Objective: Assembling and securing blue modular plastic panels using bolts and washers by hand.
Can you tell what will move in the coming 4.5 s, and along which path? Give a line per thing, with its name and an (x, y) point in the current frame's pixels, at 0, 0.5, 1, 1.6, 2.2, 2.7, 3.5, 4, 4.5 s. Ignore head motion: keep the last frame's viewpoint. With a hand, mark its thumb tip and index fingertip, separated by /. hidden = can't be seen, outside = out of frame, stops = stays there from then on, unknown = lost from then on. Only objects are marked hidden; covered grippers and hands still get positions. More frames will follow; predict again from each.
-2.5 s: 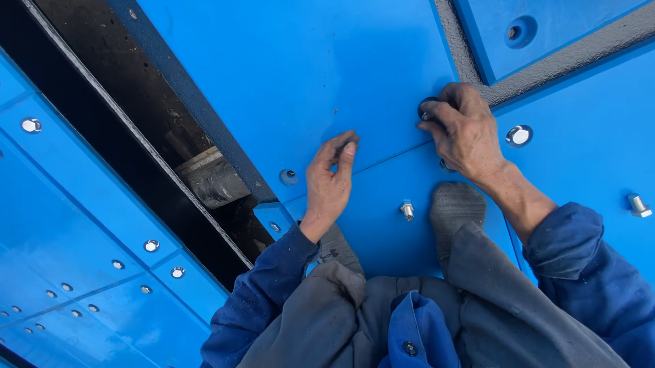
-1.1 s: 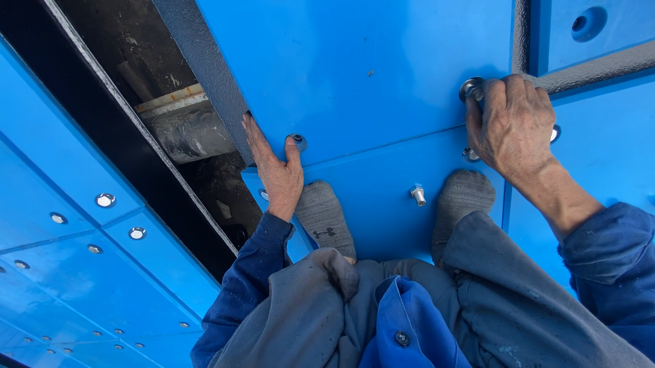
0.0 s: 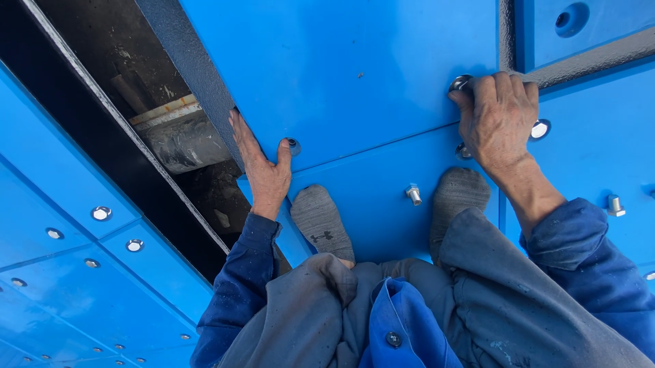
large blue plastic panel: (353, 66) (346, 59) (343, 53) outside outside outside (341, 50) (340, 57) (341, 59)
left hand: (288, 139)/(239, 115) (287, 137)/(239, 113) (288, 140)/(240, 116) (288, 142)/(240, 114) (273, 131)/(225, 112) (287, 147)/(242, 123) (287, 147)/(244, 126) stops
right hand: (455, 93)/(477, 91) (457, 96)/(475, 82) (456, 100)/(479, 85) (462, 99)/(475, 94) (462, 97)/(468, 90) (468, 100)/(478, 101) (451, 106)/(479, 93) (458, 101)/(472, 90) (456, 102)/(479, 90)

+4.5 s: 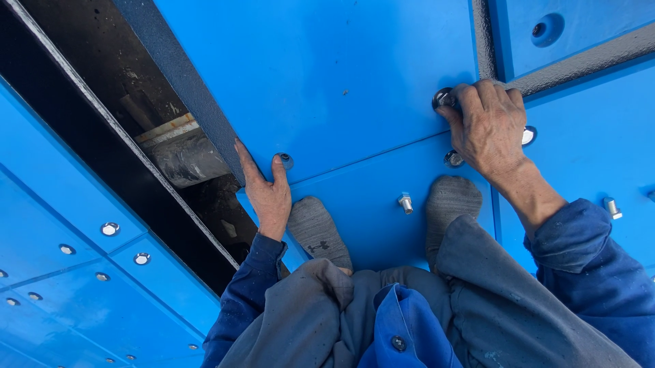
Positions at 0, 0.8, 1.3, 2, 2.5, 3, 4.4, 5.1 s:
large blue plastic panel: (327, 74) (330, 76) (329, 75) (354, 84) (339, 79) (333, 78) (305, 38) (295, 41)
left hand: (278, 157)/(238, 143) (278, 158)/(236, 142) (278, 157)/(237, 142) (276, 162)/(244, 145) (274, 161)/(239, 144) (262, 149)/(226, 130) outside outside
right hand: (441, 110)/(461, 98) (438, 107)/(462, 99) (438, 109)/(454, 95) (458, 109)/(467, 104) (439, 104)/(456, 96) (446, 110)/(443, 95) (434, 106)/(448, 87) (437, 104)/(448, 87)

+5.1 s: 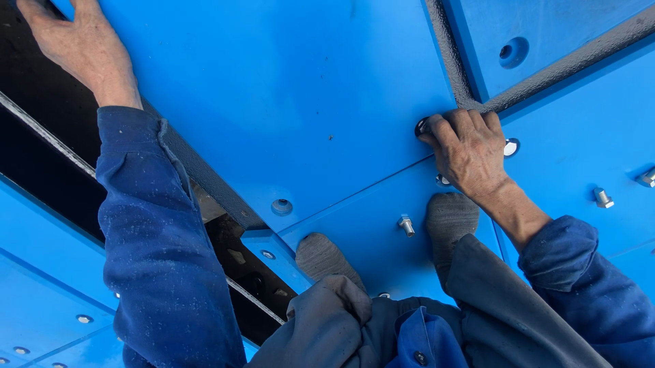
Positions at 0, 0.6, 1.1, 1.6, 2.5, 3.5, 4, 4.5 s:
large blue plastic panel: (276, 87) (258, 73) (340, 151) stops
steel hex bolt: (406, 226) (406, 226) (406, 226) (371, 196) (359, 217) (289, 207) stops
flat steel washer: hidden hidden hidden hidden (360, 215) (287, 210) (288, 212) hidden
left hand: outside (88, 12)/outside (414, 249)/(420, 219) (386, 210)/(387, 198) (366, 235)/(361, 225) (298, 219)/(288, 219) (294, 220)/(281, 216) (294, 221)/(288, 215)

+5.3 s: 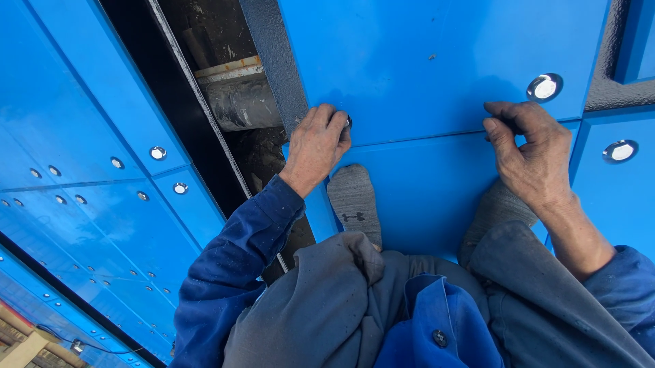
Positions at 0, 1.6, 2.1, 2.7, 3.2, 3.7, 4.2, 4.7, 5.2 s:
large blue plastic panel: (445, 61) hidden hidden (378, 32) stops
steel hex bolt: (347, 122) (333, 136) (342, 125) (341, 122) (341, 125) stops
right hand: (485, 125)/(488, 111) (335, 145)/(316, 131) (328, 131)/(336, 117) (330, 131)/(329, 117) (330, 132)/(325, 122) (331, 136)/(331, 121) (332, 132)/(326, 126) (330, 132)/(328, 124) (329, 135)/(333, 126)

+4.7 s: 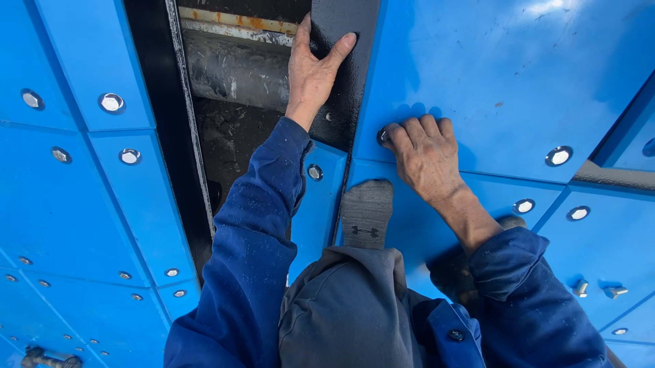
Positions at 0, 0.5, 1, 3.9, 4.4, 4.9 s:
left hand: (352, 43)/(312, 7) (357, 36)/(317, 4) (351, 41)/(312, 16) outside outside outside

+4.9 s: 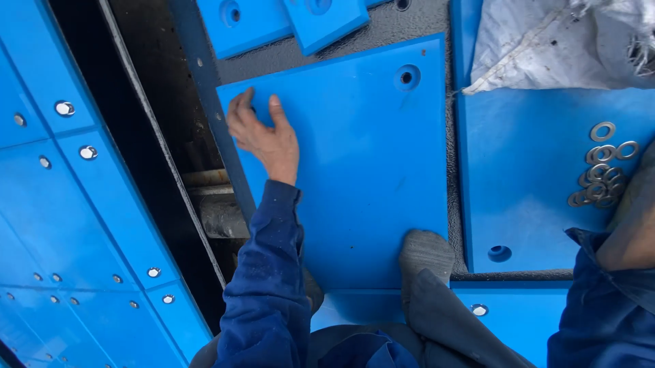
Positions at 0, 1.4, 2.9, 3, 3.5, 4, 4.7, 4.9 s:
large blue plastic panel: (343, 164) (352, 166) (376, 155) (374, 162) (352, 172) (351, 166) (334, 153) (334, 153)
steel hex bolt: hidden (541, 166) (541, 166) (541, 166) (541, 166) (541, 166) (536, 161) (534, 152)
left hand: (280, 98)/(258, 91) (244, 115)/(222, 111) (251, 122)/(233, 122) (249, 121)/(231, 120) (242, 118)/(235, 122) (244, 119)/(233, 119) (548, 178)/(577, 158) (550, 160)/(557, 143)

